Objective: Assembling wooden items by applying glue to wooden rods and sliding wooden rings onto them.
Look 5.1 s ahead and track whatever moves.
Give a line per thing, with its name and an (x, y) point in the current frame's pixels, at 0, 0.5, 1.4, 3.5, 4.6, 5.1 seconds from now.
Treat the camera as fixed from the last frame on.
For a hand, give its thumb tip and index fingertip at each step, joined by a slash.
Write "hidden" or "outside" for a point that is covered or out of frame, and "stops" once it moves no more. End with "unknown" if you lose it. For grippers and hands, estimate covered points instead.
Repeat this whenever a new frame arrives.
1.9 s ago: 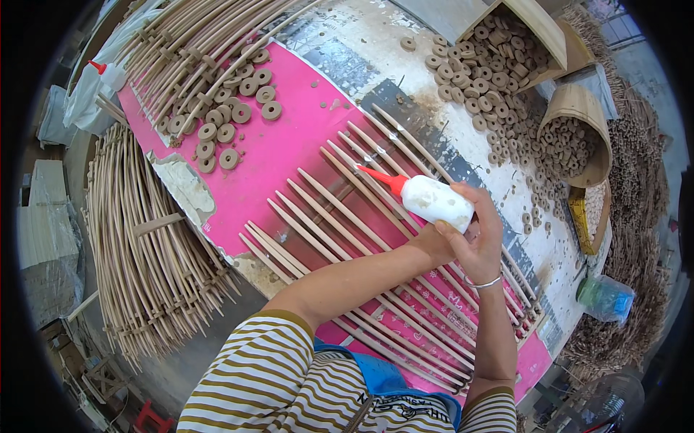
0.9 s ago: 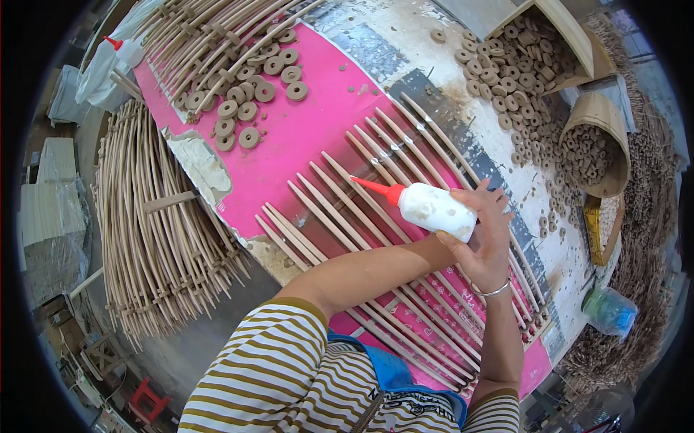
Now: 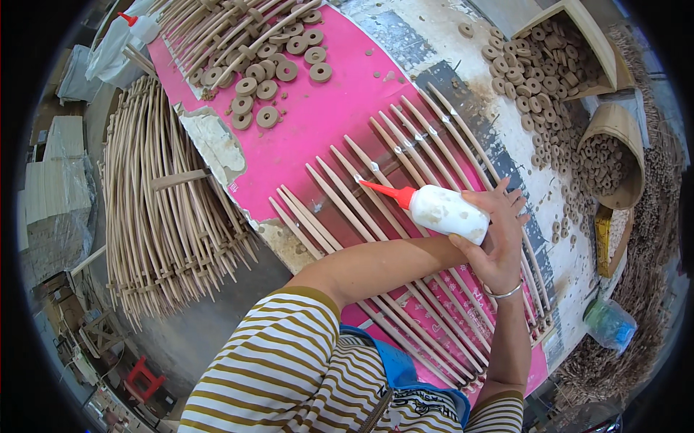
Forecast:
white glue bottle with red nozzle: (441, 211) (419, 211) (403, 219) (485, 245) (524, 370) (524, 370)
long pointed wooden rod: (499, 181) (499, 181) (499, 181) (499, 181) (499, 181) (525, 228)
left hand: (516, 208)/(512, 193) (507, 234)/(526, 213) (493, 206)/(513, 188) (490, 226)/(514, 203) (495, 222)/(517, 200) (487, 100)/(495, 78)
right hand: (452, 235)/(466, 199) (439, 236)/(450, 197) (431, 239)/(434, 195) (480, 288)/(517, 247) (537, 293)/(546, 284) (525, 268)/(528, 264)

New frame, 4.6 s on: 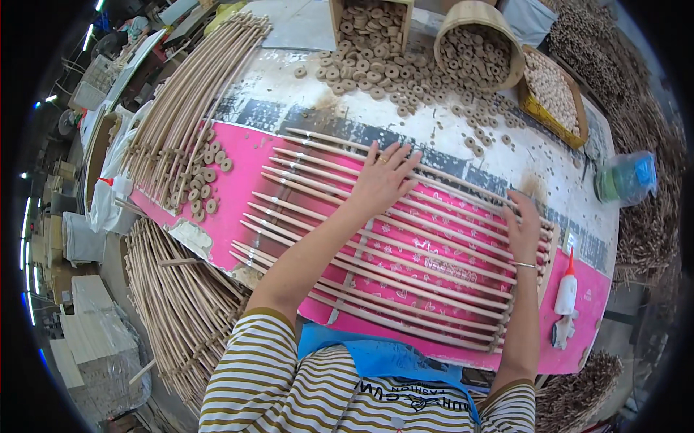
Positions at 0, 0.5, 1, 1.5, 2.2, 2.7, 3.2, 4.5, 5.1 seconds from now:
long pointed wooden rod: (428, 170) (421, 178) (416, 177) (407, 158) (413, 154) (429, 167) (421, 169) stops
wooden ring: hidden hidden (319, 84) (280, 111) (300, 111) (296, 110) (304, 121) (315, 126) hidden
left hand: (413, 182)/(417, 153) (346, 105)/(341, 87) (325, 91)/(323, 83) (272, 108)/(281, 110) (291, 105)/(298, 113) (283, 106)/(291, 110) (294, 127)/(303, 105) (310, 136)/(316, 117) (338, 107)/(336, 89)
right hand: (508, 211)/(511, 197) (479, 200)/(480, 194) (480, 196)/(480, 193) (484, 190)/(483, 187) (480, 182)/(483, 176) (465, 181)/(470, 176) (470, 187)/(474, 185) (476, 186)/(480, 185) (478, 190)/(480, 178)

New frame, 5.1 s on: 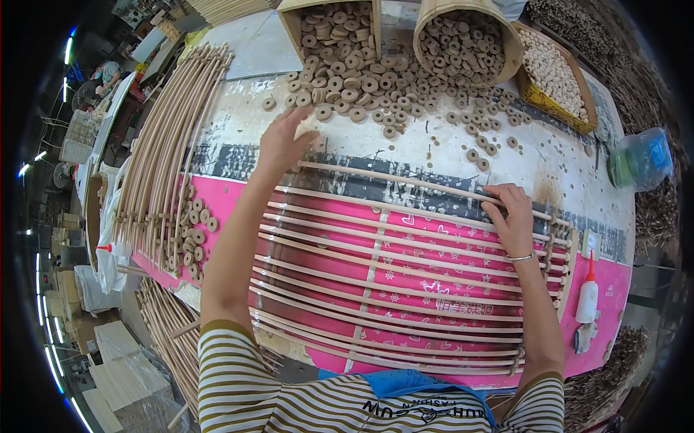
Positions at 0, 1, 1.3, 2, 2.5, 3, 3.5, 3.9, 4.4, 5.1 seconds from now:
long pointed wooden rod: (418, 212) (409, 196) (406, 193) (403, 192) (417, 193) (416, 196) (416, 196) (417, 197) (420, 171) (420, 171)
wooden ring: hidden (241, 171) (246, 173) (266, 175) (272, 166) (279, 177) (285, 181) (291, 179) (293, 169) (297, 154)
left hand: (315, 135)/(310, 114) (234, 170)/(242, 168) (238, 173)/(248, 171) (261, 171)/(273, 176) (261, 167)/(272, 170) (276, 188)/(278, 161) (284, 192)/(286, 171) (289, 183)/(289, 161) (346, 108)/(332, 97) (243, 163)/(245, 155)
right hand: (487, 205)/(488, 191) (479, 224)/(480, 216) (479, 223)/(480, 216) (478, 217)/(480, 212) (469, 212)/(474, 208) (472, 214)/(476, 213) (471, 214)/(474, 209) (474, 213)/(477, 206) (494, 223)/(493, 215) (464, 238)/(465, 232)

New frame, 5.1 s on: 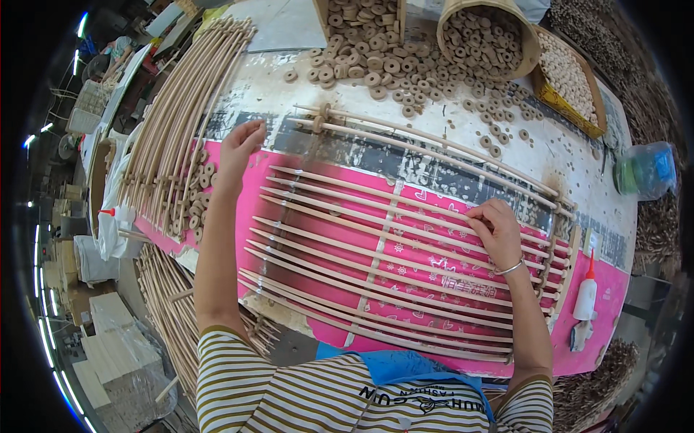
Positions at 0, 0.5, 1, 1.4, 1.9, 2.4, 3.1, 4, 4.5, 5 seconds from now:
long pointed wooden rod: (418, 204) (411, 183) (406, 181) (429, 183) (436, 183) (420, 185) (420, 178) (424, 182) stops
long pointed wooden rod: (410, 214) (410, 214) (410, 214) (410, 214) (410, 214) (410, 214) (410, 214) (410, 214) (413, 218) (407, 196)
wooden ring: (261, 130) (262, 148) (275, 150) (299, 147) (299, 140) (305, 162) (306, 149) stops
wooden ring: hidden hidden hidden hidden hidden hidden hidden (369, 66) (340, 79) (242, 158)
left hand: (261, 130)/(263, 122) (254, 148)/(263, 142) (267, 144)/(268, 134) (294, 141)/(269, 125) (294, 138)/(280, 118) (301, 161)/(304, 135) (303, 160)/(309, 137) (372, 88)/(369, 74) (348, 87)/(345, 76) (236, 156)/(244, 150)
right hand: (473, 221)/(474, 216) (482, 210)/(484, 208) (479, 208)/(481, 204) (481, 204)/(483, 200) (469, 197)/(474, 194) (474, 203)/(477, 200) (476, 195)/(478, 191) (486, 215)/(487, 207) (458, 232)/(460, 223) (468, 222)/(470, 216)

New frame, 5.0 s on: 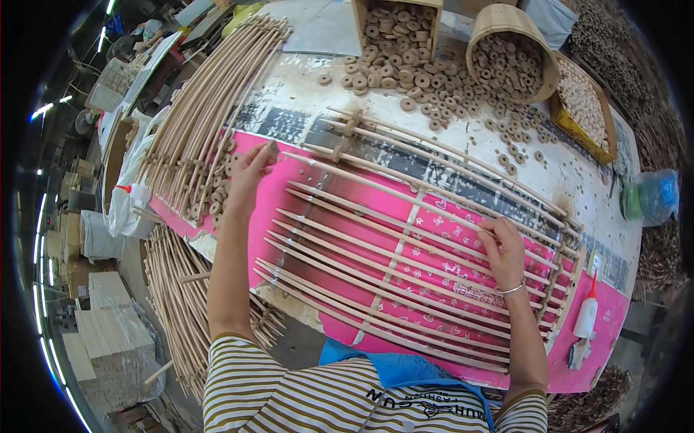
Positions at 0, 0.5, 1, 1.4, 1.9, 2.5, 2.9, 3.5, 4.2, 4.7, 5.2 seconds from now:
long pointed wooden rod: (425, 206) (424, 205) (429, 206) (448, 213) (430, 204) stops
wooden ring: (272, 150) (288, 157) (313, 163) (316, 159) (324, 166) stops
wooden ring: hidden hidden hidden hidden hidden hidden hidden (308, 117) (281, 167) (294, 174) (302, 178)
left hand: (267, 147)/(274, 143) (279, 154)/(287, 147) (308, 159)/(278, 143) (307, 154)/(289, 133) (317, 174)/(325, 151) (328, 176)/(333, 154) (405, 108)/(401, 92) (308, 119)/(312, 110) (272, 166)/(282, 158) (290, 170)/(265, 151) (300, 175)/(271, 150)
right hand: (483, 234)/(484, 228) (481, 232)/(483, 226) (480, 233)/(487, 227) (474, 223)/(479, 222) (479, 226)/(482, 224) (477, 223)/(482, 219) (484, 241)/(488, 237) (470, 250)/(472, 244) (476, 244)/(477, 240) (467, 242)/(470, 237) (465, 242)/(469, 237)

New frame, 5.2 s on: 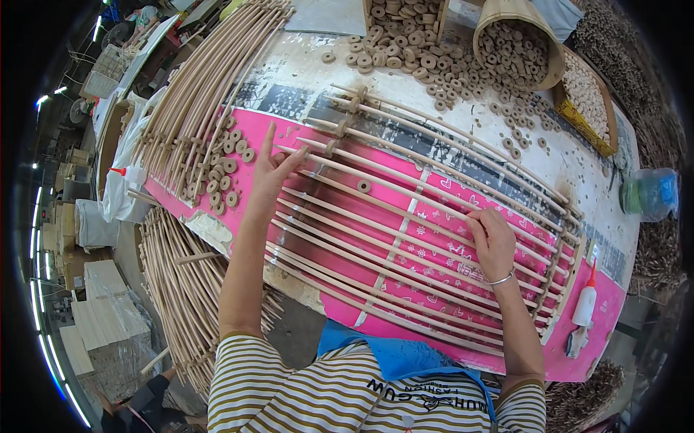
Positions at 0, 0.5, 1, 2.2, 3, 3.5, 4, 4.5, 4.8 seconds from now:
long pointed wooden rod: (414, 219) (414, 219) (414, 219) (414, 219) (413, 214) (414, 207) (412, 207) (392, 194) (360, 200)
wooden ring: (305, 155) (320, 162) (322, 161) (322, 159) (322, 159) (322, 159) (322, 159) hidden hidden
small wooden ring: (363, 186) (363, 186) (363, 186) (390, 136) hidden hidden hidden hidden hidden
wooden ring: hidden hidden hidden hidden (216, 153) (253, 149) (262, 168) (269, 183) (236, 215)
left hand: (302, 151)/(273, 126) (310, 171)/(317, 147) (316, 172)/(321, 151) (403, 140)/(401, 128) (221, 156)/(218, 142) (253, 158)/(252, 141) (254, 170)/(266, 164) (264, 186)/(279, 180) (230, 219)/(244, 209)
right hand: (469, 223)/(474, 219) (473, 225)/(478, 221) (470, 221)/(474, 217) (477, 230)/(477, 225) (465, 243)/(467, 236) (468, 235)/(468, 228) (462, 233)/(461, 224) (464, 237)/(465, 232) (450, 246)/(452, 244)

